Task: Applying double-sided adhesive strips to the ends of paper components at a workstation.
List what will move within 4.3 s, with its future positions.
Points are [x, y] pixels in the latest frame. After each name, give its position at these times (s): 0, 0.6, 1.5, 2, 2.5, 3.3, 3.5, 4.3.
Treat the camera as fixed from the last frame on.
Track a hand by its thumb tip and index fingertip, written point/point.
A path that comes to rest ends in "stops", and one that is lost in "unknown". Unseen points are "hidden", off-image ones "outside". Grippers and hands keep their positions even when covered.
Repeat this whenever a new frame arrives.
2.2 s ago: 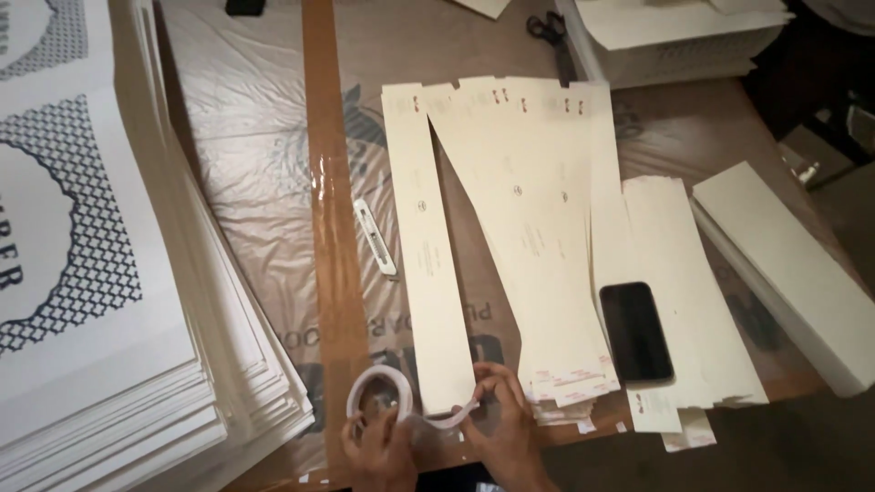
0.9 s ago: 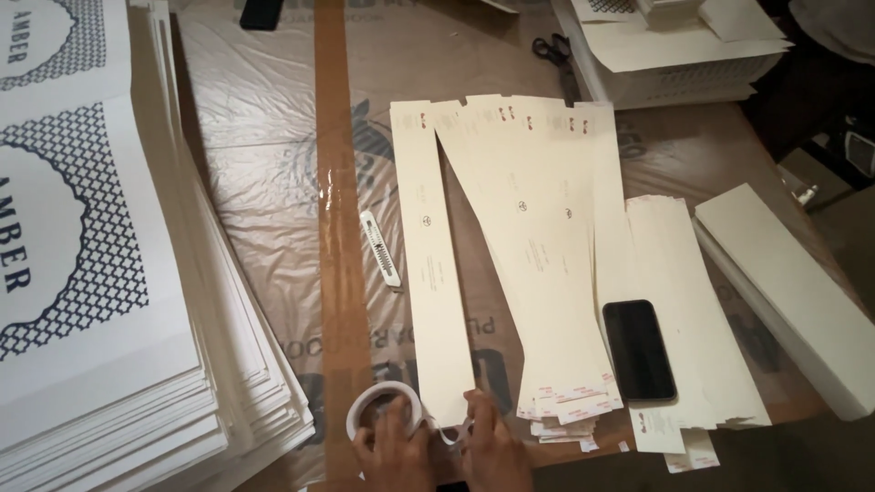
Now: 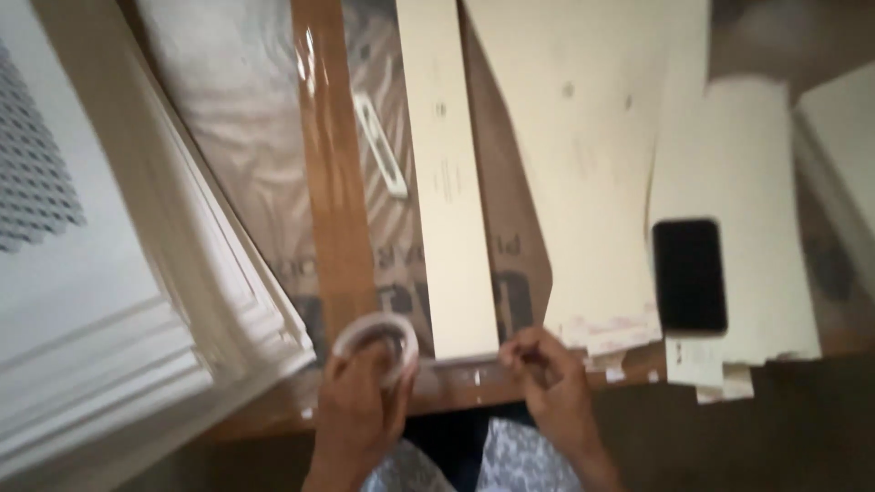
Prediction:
roll of double-sided tape: [375, 350] [373, 335] [376, 326] [375, 331] [376, 330] [381, 342] [354, 393] [332, 408]
long cream paper strip: [447, 167] [447, 167] [447, 167] [447, 167] [447, 167] [447, 167] [447, 167] [430, 197]
left hand: [411, 371]/[391, 346] [418, 348]/[404, 350] [419, 347]/[412, 355] [416, 355]/[412, 355] [421, 348]/[413, 353] [432, 359]/[423, 360] [412, 390]/[403, 401] [379, 407]/[345, 397]
right hand: [508, 364]/[507, 359] [497, 343]/[500, 339] [488, 333]/[495, 334] [503, 345]/[517, 346] [466, 372]/[469, 335] [438, 387]/[441, 339] [439, 381]/[438, 336] [501, 371]/[473, 345]

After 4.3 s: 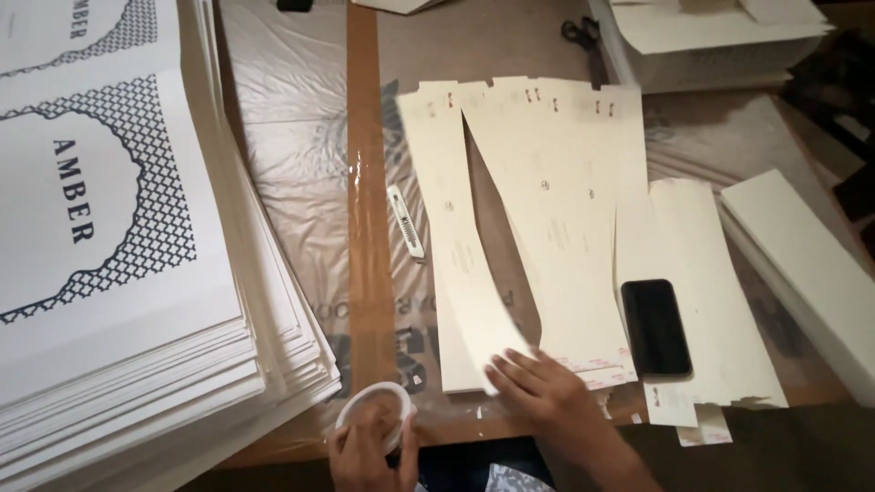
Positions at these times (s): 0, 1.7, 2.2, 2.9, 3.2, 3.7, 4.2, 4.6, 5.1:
roll of double-sided tape: [373, 417] hidden [411, 394] [408, 390] [409, 389] [408, 390] [407, 390] [409, 384] [411, 393]
right hand: [512, 394]/[488, 368] [498, 444]/[498, 436] [505, 402]/[505, 402] [496, 389]/[502, 389] [494, 389]/[501, 390] [493, 390]/[517, 395] [477, 426]/[470, 397] [479, 430]/[457, 398] [468, 427]/[457, 392]

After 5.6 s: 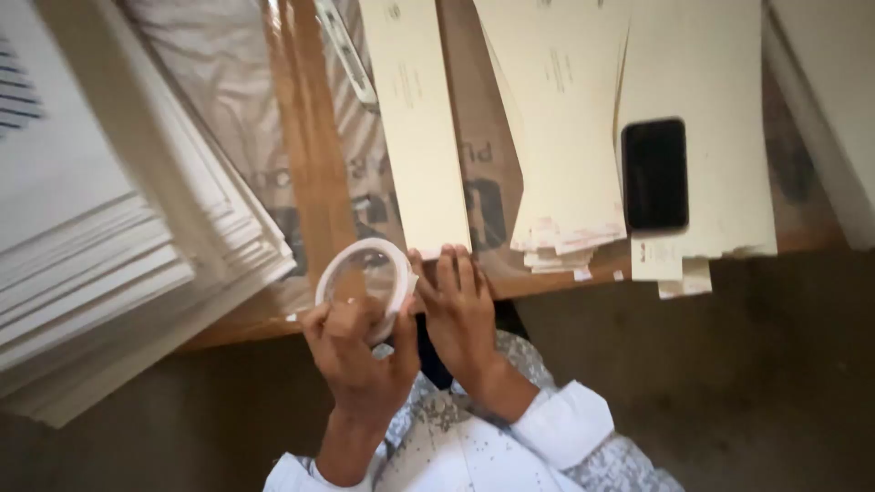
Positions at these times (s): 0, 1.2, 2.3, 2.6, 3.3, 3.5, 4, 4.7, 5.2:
roll of double-sided tape: [365, 288] [329, 252] [328, 248] [319, 242] [350, 233] [333, 240] [366, 265] [364, 308] [328, 249]
black smartphone: [655, 175] [635, 163] [635, 154] [629, 171] stops
left hand: [404, 309]/[381, 308] [339, 256]/[306, 240] [349, 267]/[327, 253] [394, 264]/[357, 235] [417, 265]/[389, 223] [407, 275]/[379, 223] [413, 307]/[364, 279] [381, 328]/[368, 310] [373, 261]/[356, 247]
right hand: [429, 296]/[413, 253] [620, 183]/[665, 159] [594, 207]/[628, 185] [436, 269]/[476, 198] [431, 268]/[460, 217] [434, 275]/[463, 218] [407, 273]/[407, 220] [457, 280]/[460, 276] [458, 250]/[468, 229]

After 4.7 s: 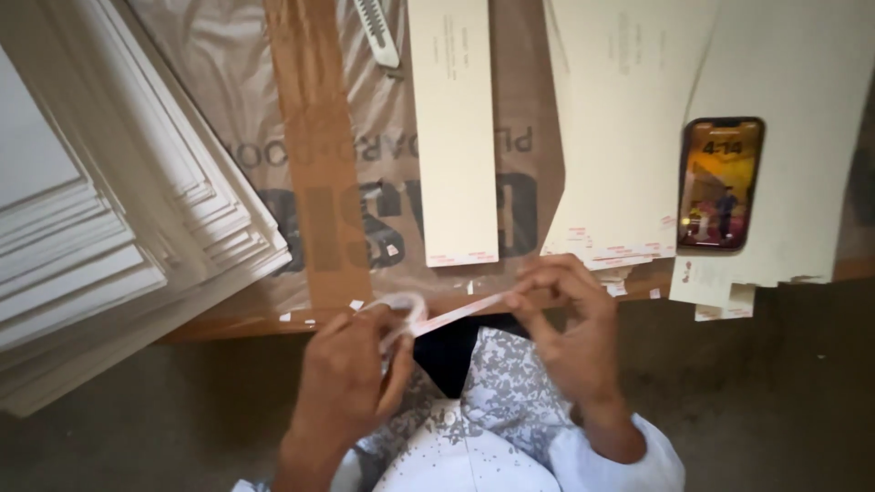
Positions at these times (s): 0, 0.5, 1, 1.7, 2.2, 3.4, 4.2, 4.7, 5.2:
roll of double-sided tape: [390, 320] [352, 255] [314, 264] [336, 249] [351, 263] [427, 288] [370, 244] stops
long cream paper strip: [454, 96] [454, 96] [465, 36] [549, 55] [665, 45] hidden hidden hidden hidden
left hand: [409, 344]/[395, 322] [407, 271]/[387, 254] [341, 286]/[300, 271] [365, 262]/[336, 253] [369, 278]/[341, 263] [435, 327]/[416, 311] [431, 251]/[414, 220] [433, 249]/[417, 220] [431, 248]/[419, 227]
right hand: [503, 299]/[508, 295] [505, 261]/[519, 235] [416, 249]/[512, 187] [632, 243]/[650, 217] [666, 225]/[731, 202] [516, 254]/[514, 251] [509, 244]/[515, 244] [509, 236]/[512, 235] [503, 238]/[508, 237]

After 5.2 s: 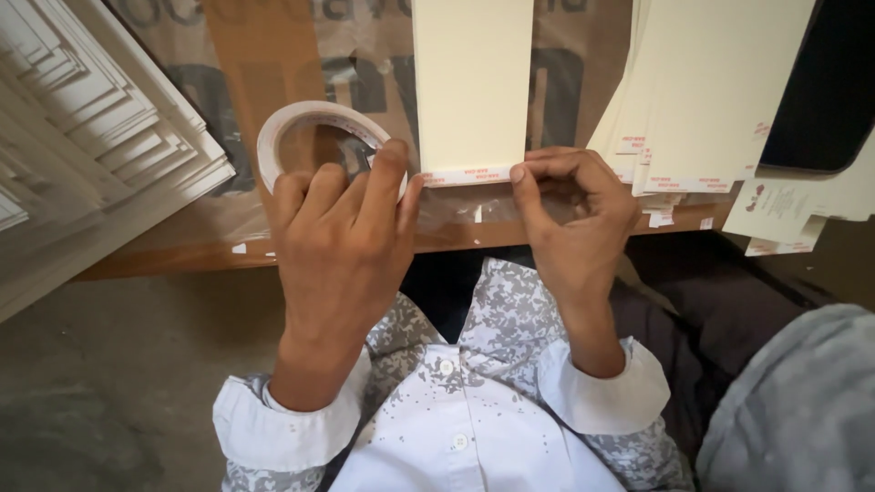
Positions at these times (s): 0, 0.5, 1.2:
right hand: [519, 168]/[524, 167] [515, 168]/[525, 169] [510, 186]/[516, 171]

